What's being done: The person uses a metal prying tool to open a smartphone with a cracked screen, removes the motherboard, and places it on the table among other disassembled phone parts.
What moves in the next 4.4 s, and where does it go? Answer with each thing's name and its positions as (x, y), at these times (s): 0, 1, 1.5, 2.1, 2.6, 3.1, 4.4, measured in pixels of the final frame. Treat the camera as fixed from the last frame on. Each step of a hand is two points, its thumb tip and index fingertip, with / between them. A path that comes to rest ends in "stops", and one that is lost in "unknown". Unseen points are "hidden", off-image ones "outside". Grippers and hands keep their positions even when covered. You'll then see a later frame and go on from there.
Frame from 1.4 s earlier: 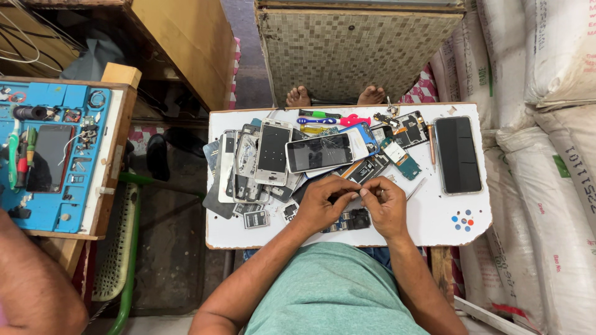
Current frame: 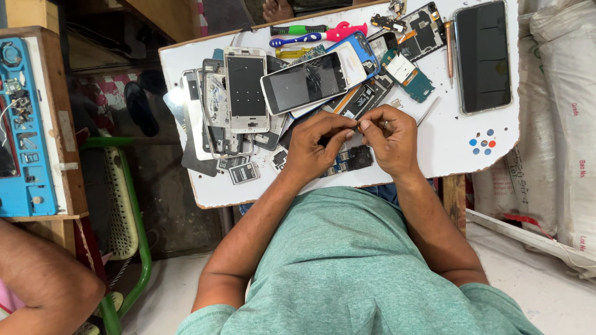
right hand: (363, 122)/(362, 124) (366, 123)/(366, 111) (362, 122)/(361, 124) (361, 123)/(364, 128) stops

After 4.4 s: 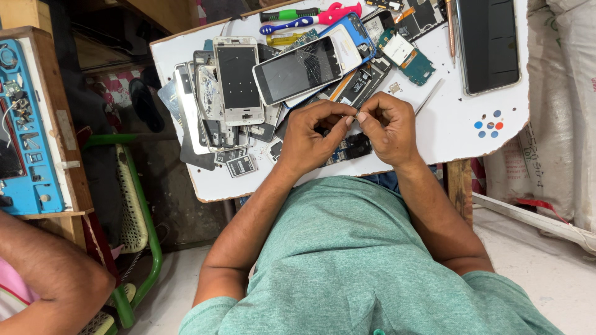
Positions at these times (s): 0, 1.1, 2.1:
left hand: (348, 121)/(353, 111) (346, 119)/(348, 111) (342, 116)/(340, 108)
right hand: (361, 115)/(363, 120) (353, 118)/(356, 112) (350, 118)/(351, 108)

